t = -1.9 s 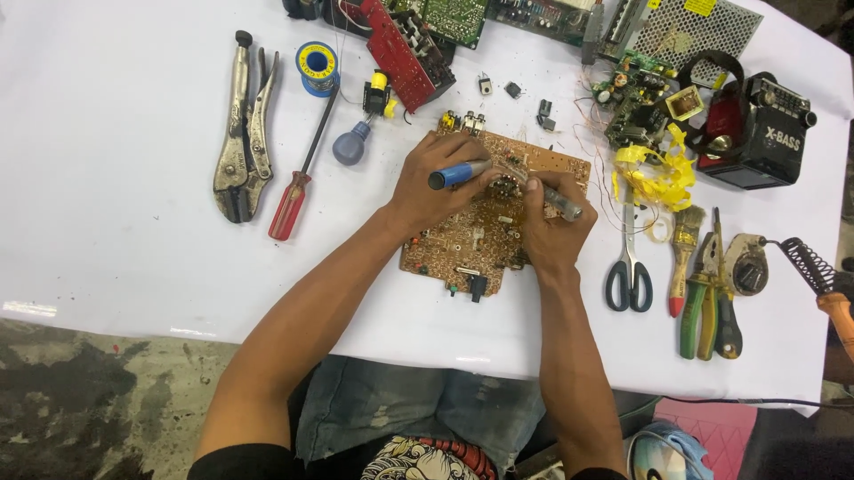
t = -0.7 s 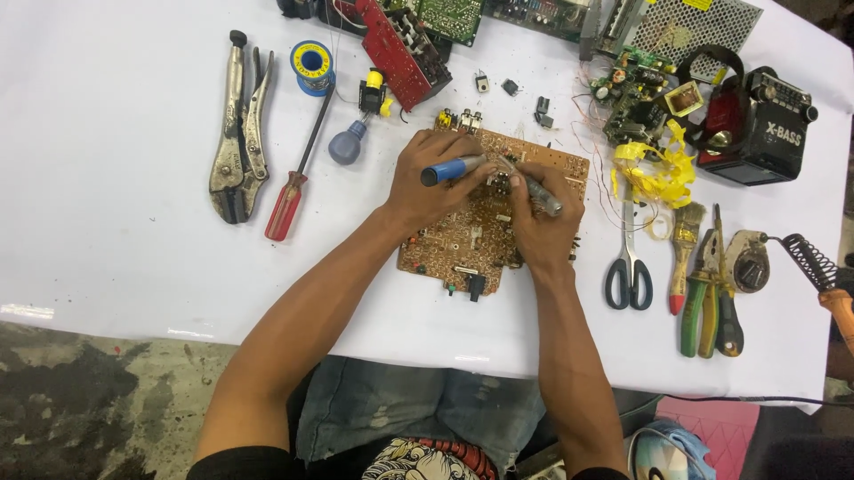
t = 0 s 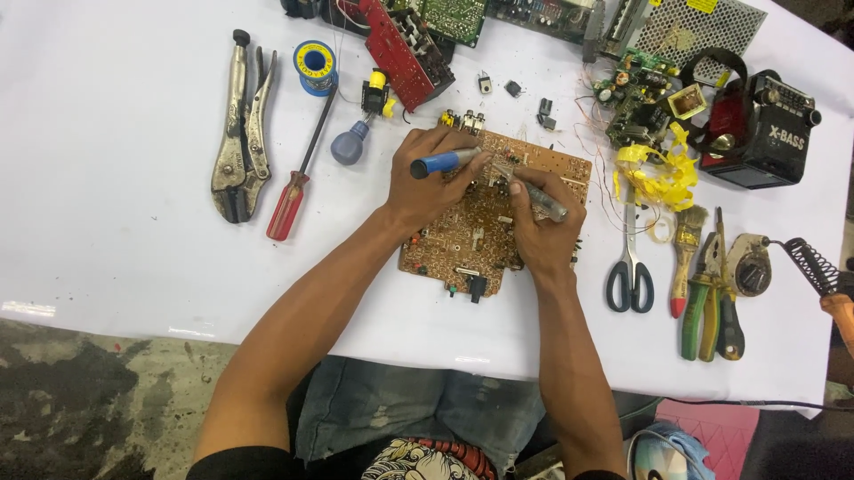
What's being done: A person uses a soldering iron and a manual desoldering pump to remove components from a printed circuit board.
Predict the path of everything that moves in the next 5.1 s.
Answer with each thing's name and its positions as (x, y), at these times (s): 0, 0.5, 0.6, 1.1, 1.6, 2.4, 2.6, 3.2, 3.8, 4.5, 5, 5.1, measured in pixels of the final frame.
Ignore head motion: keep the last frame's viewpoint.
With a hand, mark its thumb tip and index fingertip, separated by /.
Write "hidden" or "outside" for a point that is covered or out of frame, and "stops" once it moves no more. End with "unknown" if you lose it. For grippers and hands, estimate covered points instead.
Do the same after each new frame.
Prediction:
blue and silver desoldering pump: (444, 161) (445, 154) (445, 153) (445, 155) (443, 157) (449, 156) (450, 163) (456, 166) (455, 178) (447, 154) (448, 161) (447, 165)
grey pen-shaped soldering tool: (532, 193) (535, 198) (536, 195) (531, 196) (528, 201) (540, 193) (534, 195) (547, 194) (550, 192) (535, 194) stops
left hand: (488, 150)/(479, 145) (482, 152)/(470, 157) (483, 152)/(468, 159) (484, 152)/(468, 157) (482, 151)/(468, 157) (487, 156)/(471, 159) (486, 157)/(474, 157) (491, 162)/(476, 157) (493, 166)/(483, 162) (483, 158)/(466, 159) stops
right hand: (516, 179)/(515, 171) (515, 183)/(510, 184) (517, 180)/(514, 176) (510, 183)/(508, 179) (512, 186)/(506, 184) (522, 178)/(519, 173) (518, 183)/(514, 180) (533, 179)/(529, 178) (536, 176)/(532, 174) (513, 181)/(517, 172) stops

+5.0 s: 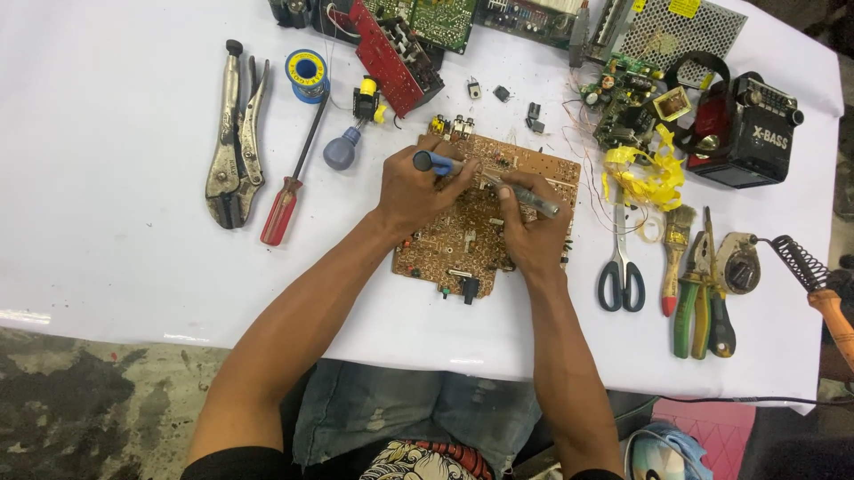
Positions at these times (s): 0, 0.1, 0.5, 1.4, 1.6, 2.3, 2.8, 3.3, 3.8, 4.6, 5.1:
left hand: (475, 161)/(459, 164) (473, 159)/(461, 162) (473, 157)/(458, 162) (475, 160)/(455, 169) (478, 163)/(462, 164) (474, 161)/(464, 158) (482, 167)/(471, 164) (480, 166)/(471, 162) (481, 169)/(476, 166) (487, 162)/(479, 152) (490, 164)/(482, 153)
right hand: (504, 184)/(502, 176) (505, 184)/(501, 173) (501, 185)/(497, 179) (503, 186)/(499, 178) (509, 180)/(508, 168) (507, 179)/(505, 171) (512, 181)/(510, 177) (516, 173)/(514, 167) (506, 175)/(506, 168) (519, 175)/(515, 174) (523, 175)/(521, 171)

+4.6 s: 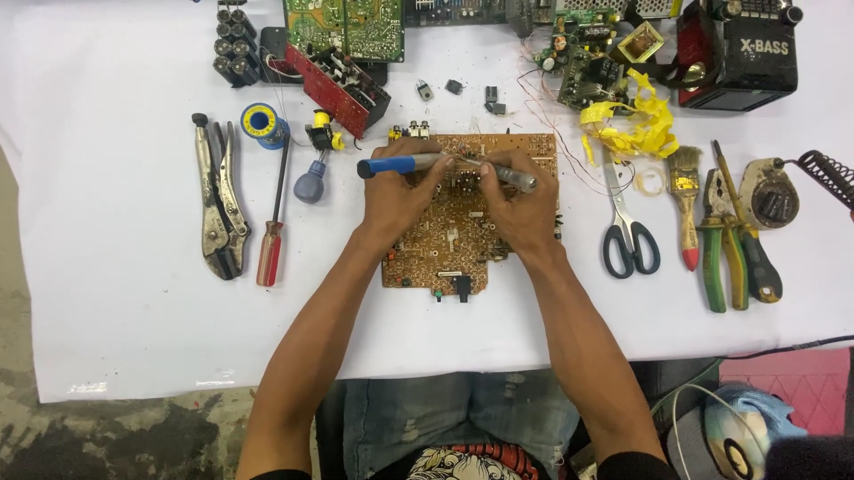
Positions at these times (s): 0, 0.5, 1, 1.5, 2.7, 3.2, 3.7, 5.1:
blue and silver desoldering pump: (399, 164) (408, 172) (410, 179) (407, 182) (393, 167) (389, 158) (380, 154) (389, 154)
grey pen-shaped soldering tool: (502, 173) (507, 173) (505, 172) (507, 176) (493, 174) (487, 179) stops
left hand: (451, 160)/(442, 152) (454, 161)/(446, 152) (451, 156)/(443, 149) (449, 155)/(441, 151) (437, 152)/(422, 150) (432, 155)/(418, 164) (428, 148)/(401, 176) (425, 154)/(405, 168)
right hand: (487, 164)/(484, 163) (490, 163)/(488, 159) (487, 164)/(484, 163) (492, 166)/(490, 167) (472, 167)/(472, 158) (464, 170)/(462, 163) (464, 179)/(459, 176) (459, 174)/(456, 169)

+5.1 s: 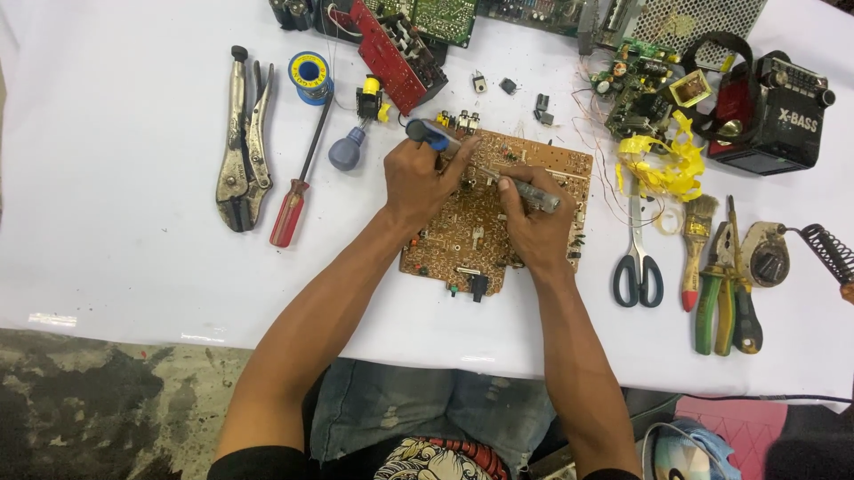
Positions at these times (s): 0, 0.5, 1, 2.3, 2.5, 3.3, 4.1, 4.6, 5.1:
blue and silver desoldering pump: (435, 139) (441, 133) (439, 134) (450, 139) (449, 146) (448, 138) (445, 141) (449, 152) (445, 149)
left hand: (473, 148)/(446, 157) (484, 144)/(456, 153) (483, 148)/(457, 153) (487, 156)/(466, 153) (488, 159)/(466, 157) (487, 156)/(464, 153) (483, 152)/(458, 159) (487, 156)/(467, 155) (482, 147)/(463, 149)

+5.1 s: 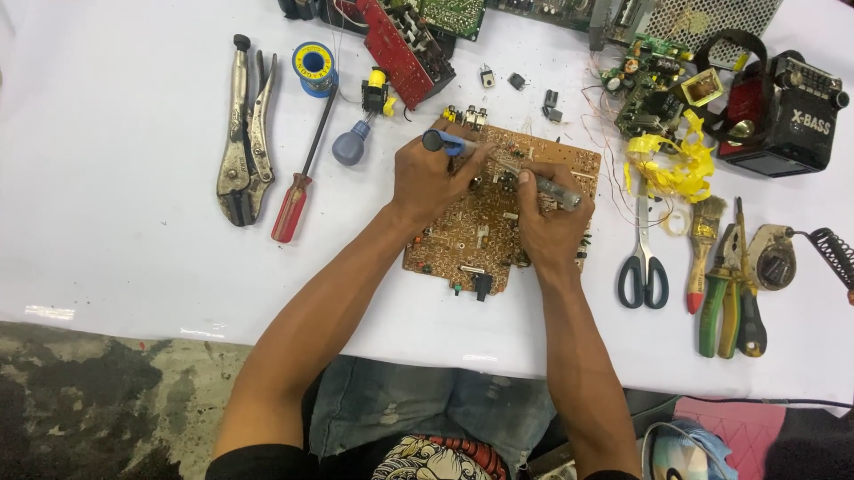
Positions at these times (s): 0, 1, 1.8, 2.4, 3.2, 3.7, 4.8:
blue and silver desoldering pump: (451, 144) (450, 144) (440, 146) (431, 131) (433, 149) stops
grey pen-shaped soldering tool: (544, 184) (537, 175) (531, 173) (525, 177) (532, 185) (525, 187) (518, 191)
left hand: (490, 143)/(470, 145) (488, 139)/(470, 140) (482, 135)/(468, 134) (472, 130)/(451, 134) (476, 142)/(460, 148) (472, 158)/(449, 160) (468, 152)/(447, 161)
right hand: (524, 172)/(521, 166) (519, 167)/(520, 153) (513, 163)/(514, 151) (505, 166)/(506, 156) (509, 175)/(509, 159) (503, 177)/(498, 167) (495, 183)/(492, 174)

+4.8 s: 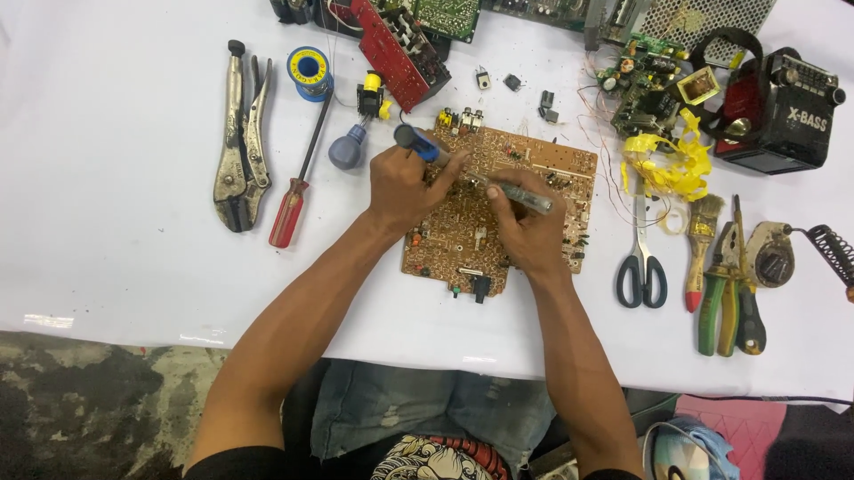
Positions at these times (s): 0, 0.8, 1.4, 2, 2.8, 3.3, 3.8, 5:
blue and silver desoldering pump: (426, 148) (420, 145) (423, 143) (426, 140) (425, 148) (427, 150) (433, 153) (438, 164)
left hand: (465, 155)/(444, 164) (463, 150)/(438, 161) (462, 148)/(442, 156) (464, 152)/(443, 164) (465, 149)/(444, 160) (466, 148)/(444, 160) (466, 152)/(448, 158) (475, 158)/(460, 154)
right hand: (492, 185)/(489, 177) (498, 186)/(493, 176) (493, 186)/(490, 178) (492, 189)/(489, 182) (496, 186)/(492, 176) (491, 179)/(488, 170) (500, 176)/(498, 166) (506, 174)/(502, 169)

